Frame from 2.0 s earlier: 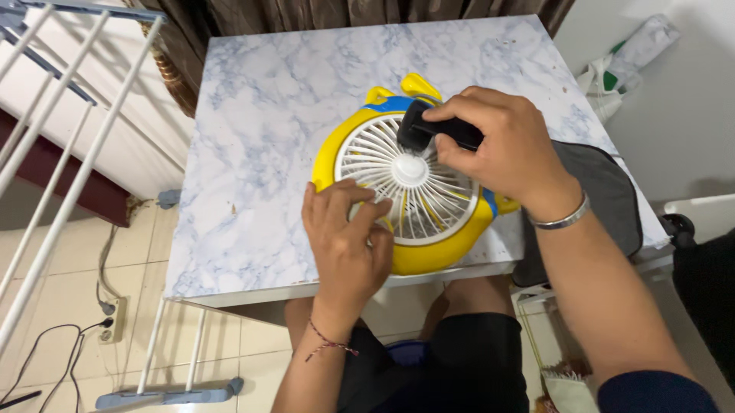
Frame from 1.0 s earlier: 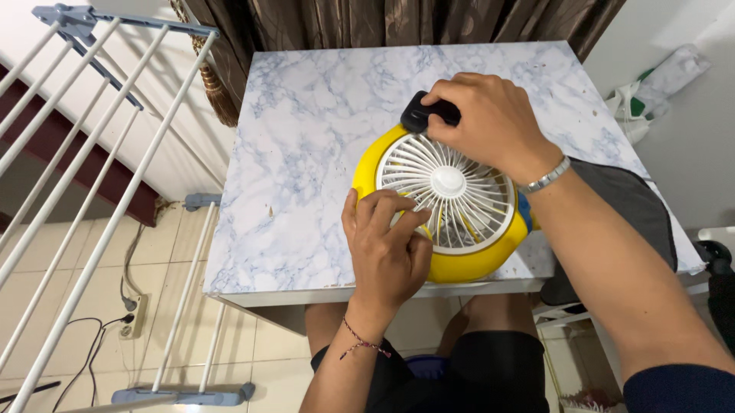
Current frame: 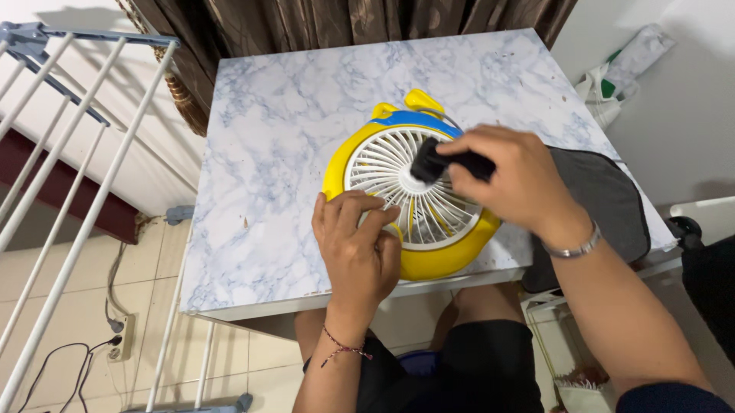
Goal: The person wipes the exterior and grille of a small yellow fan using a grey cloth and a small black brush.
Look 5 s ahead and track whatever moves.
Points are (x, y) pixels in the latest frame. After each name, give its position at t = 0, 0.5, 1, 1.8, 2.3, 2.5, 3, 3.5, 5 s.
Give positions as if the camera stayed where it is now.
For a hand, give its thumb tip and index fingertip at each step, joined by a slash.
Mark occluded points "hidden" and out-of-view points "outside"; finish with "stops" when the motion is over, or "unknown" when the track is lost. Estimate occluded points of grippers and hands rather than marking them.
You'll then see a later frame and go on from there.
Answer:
small yellow and blue fan: (413, 187) (418, 189) (420, 188) (441, 186) (440, 184) (434, 183) (423, 190) (422, 193) (426, 201)
small black brush: (449, 162) (501, 216) (510, 229) (532, 226) (504, 252) (526, 223) (495, 252) (516, 234) (531, 263)
left hand: (382, 233)/(396, 215) (383, 231)/(397, 216) (382, 233)/(397, 216) (415, 251)/(400, 207) (464, 269)/(418, 218) (468, 278)/(432, 227) (465, 277)/(442, 231) (462, 279)/(447, 244) (460, 291)/(452, 260)
right hand: (452, 176)/(446, 152) (499, 227)/(500, 203) (509, 238)/(513, 220) (529, 236)/(537, 215) (504, 264)/(507, 240) (526, 234)/(530, 211) (497, 266)/(498, 241) (516, 249)/(524, 223) (532, 279)/(538, 254)

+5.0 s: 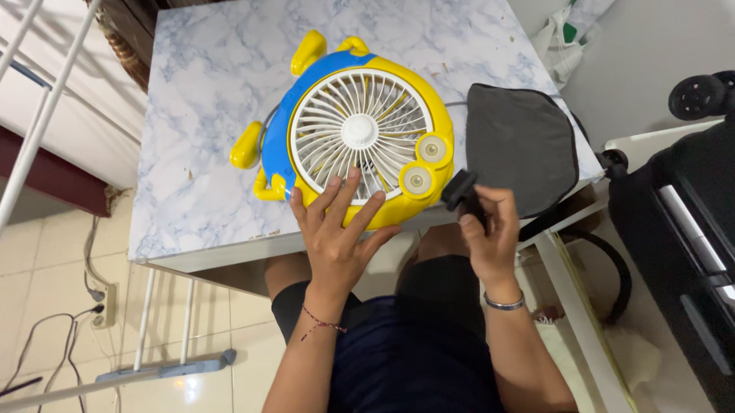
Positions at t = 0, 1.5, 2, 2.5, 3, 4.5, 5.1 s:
small black brush: (466, 198) (460, 181) (463, 163) (448, 179) (444, 193) stops
right hand: (464, 213)/(475, 191) (449, 186)/(473, 174) (446, 166)/(472, 151) (434, 188)/(456, 166) (428, 200)/(448, 179) (430, 193)/(449, 172) (437, 198)/(451, 176)

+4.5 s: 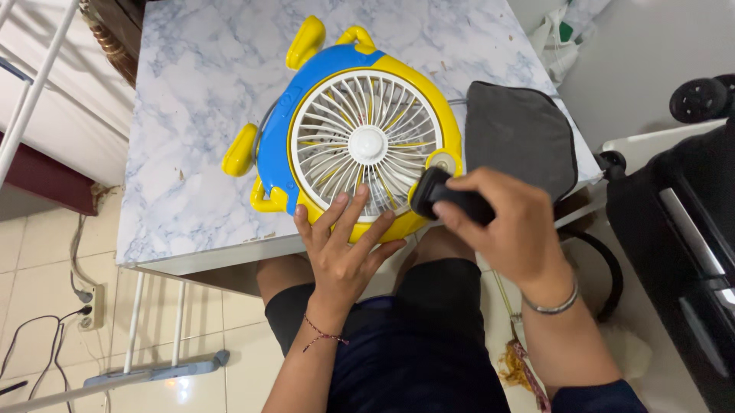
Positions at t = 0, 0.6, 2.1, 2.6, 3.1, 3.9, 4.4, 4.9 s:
small black brush: (450, 200) (454, 203) (406, 130) (411, 150) (445, 113) (440, 115) (407, 165) (235, 223)
left hand: (402, 238)/(392, 213) (400, 240)/(391, 216) (402, 244)/(393, 215) (401, 241)/(391, 213) (401, 242)/(391, 212) (398, 238)/(388, 205) (381, 235)/(358, 190) (229, 252)/(225, 230)
right hand: (435, 205)/(455, 183) (443, 210)/(456, 187) (390, 142)/(404, 117) (395, 163)/(406, 136) (425, 125)/(441, 98) (432, 131)/(429, 106) (417, 203)/(418, 155) (253, 270)/(242, 231)

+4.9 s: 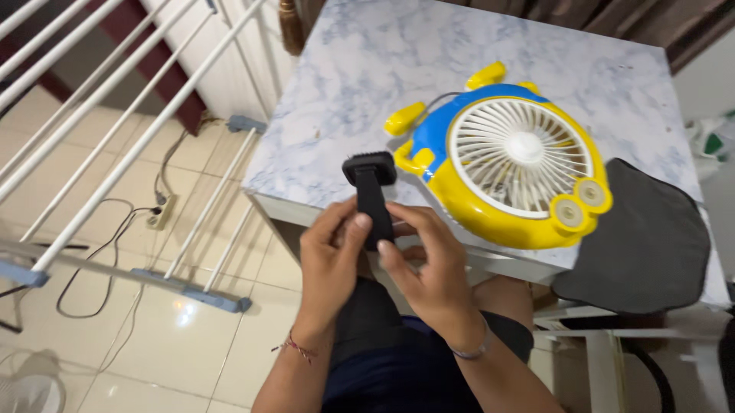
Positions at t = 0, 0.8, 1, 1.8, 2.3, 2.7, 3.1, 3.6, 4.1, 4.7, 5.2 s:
small black brush: (371, 195) (301, 147) (304, 148) (317, 154) stops
grey cloth: (641, 241) (641, 241) (641, 241) (641, 241) (641, 241) (641, 241) (641, 241) (641, 241) (686, 235) (672, 275) (602, 224)
left hand: (366, 219)/(368, 198) (282, 154)/(282, 144) (285, 155)/(286, 145) (315, 173)/(303, 153) (300, 161)/(302, 156) (314, 171)/(316, 162) (433, 234)/(438, 224) (595, 307)/(615, 288) (610, 292)/(626, 283) (596, 308)/(593, 286) (537, 242)/(548, 213)
right hand: (382, 244)/(390, 206) (288, 187)/(295, 153) (291, 180)/(298, 152) (329, 179)/(323, 155) (312, 189)/(318, 161) (334, 191)/(334, 176) (433, 258)/(438, 239) (617, 283)/(623, 270) (614, 288)/(640, 265) (634, 300)/(656, 297) (607, 194)/(631, 193)

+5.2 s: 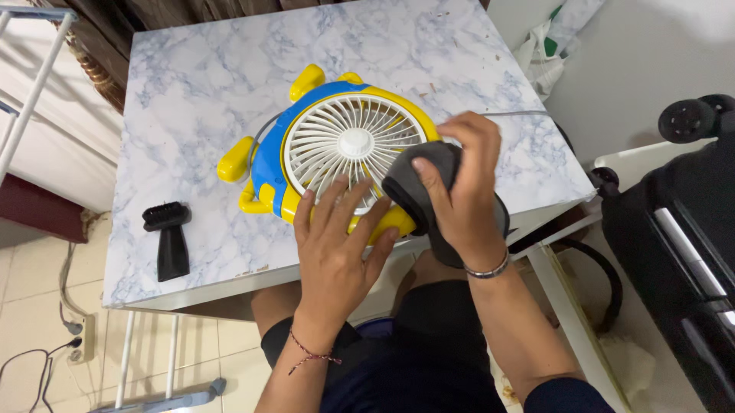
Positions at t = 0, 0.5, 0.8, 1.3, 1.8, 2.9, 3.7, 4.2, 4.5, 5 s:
grey cloth: (431, 193) (439, 203) (446, 207) (451, 210) (455, 210) (438, 234) (352, 226) (298, 215) (302, 217) (312, 221)
left hand: (391, 230)/(385, 201) (399, 244)/(385, 211) (399, 243)/(384, 212) (399, 243)/(383, 219) (397, 247)/(404, 218) (395, 240)/(396, 200) (258, 160)/(249, 151) (327, 215)/(306, 172) (319, 224)/(309, 187) (291, 185)/(279, 155)
right hand: (424, 162)/(445, 151) (420, 187)/(413, 167) (425, 189)/(429, 175) (430, 188)/(435, 172) (439, 190)/(439, 173) (416, 223)/(415, 203) (369, 225)/(382, 175) (375, 183)/(372, 149) (379, 189)/(369, 154) (392, 201)/(369, 165)

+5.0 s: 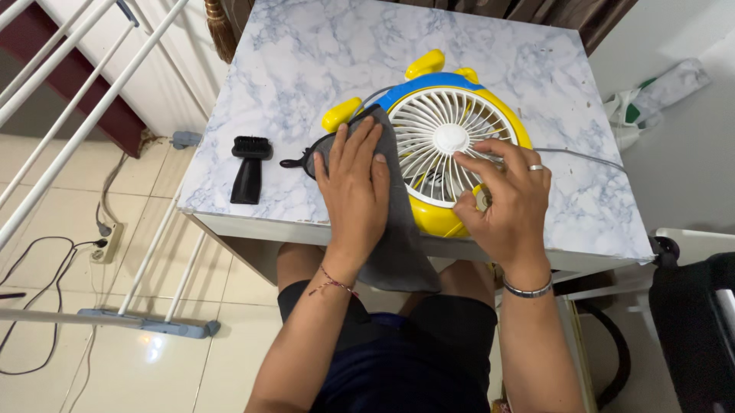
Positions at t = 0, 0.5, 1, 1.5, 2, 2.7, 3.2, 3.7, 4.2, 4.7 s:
grey cloth: (373, 201) (369, 192) (369, 186) (368, 214) (362, 204) (357, 153) (358, 173) (363, 165) (370, 173) (383, 191)
left hand: (380, 158)/(378, 127) (395, 188)/(392, 146) (377, 163)/(365, 127) (343, 150)/(343, 141) (340, 156)/(336, 138) (414, 102)/(419, 70) (387, 175)/(390, 158) (387, 163)/(380, 125) (397, 183)/(384, 145) (399, 212)/(399, 188)

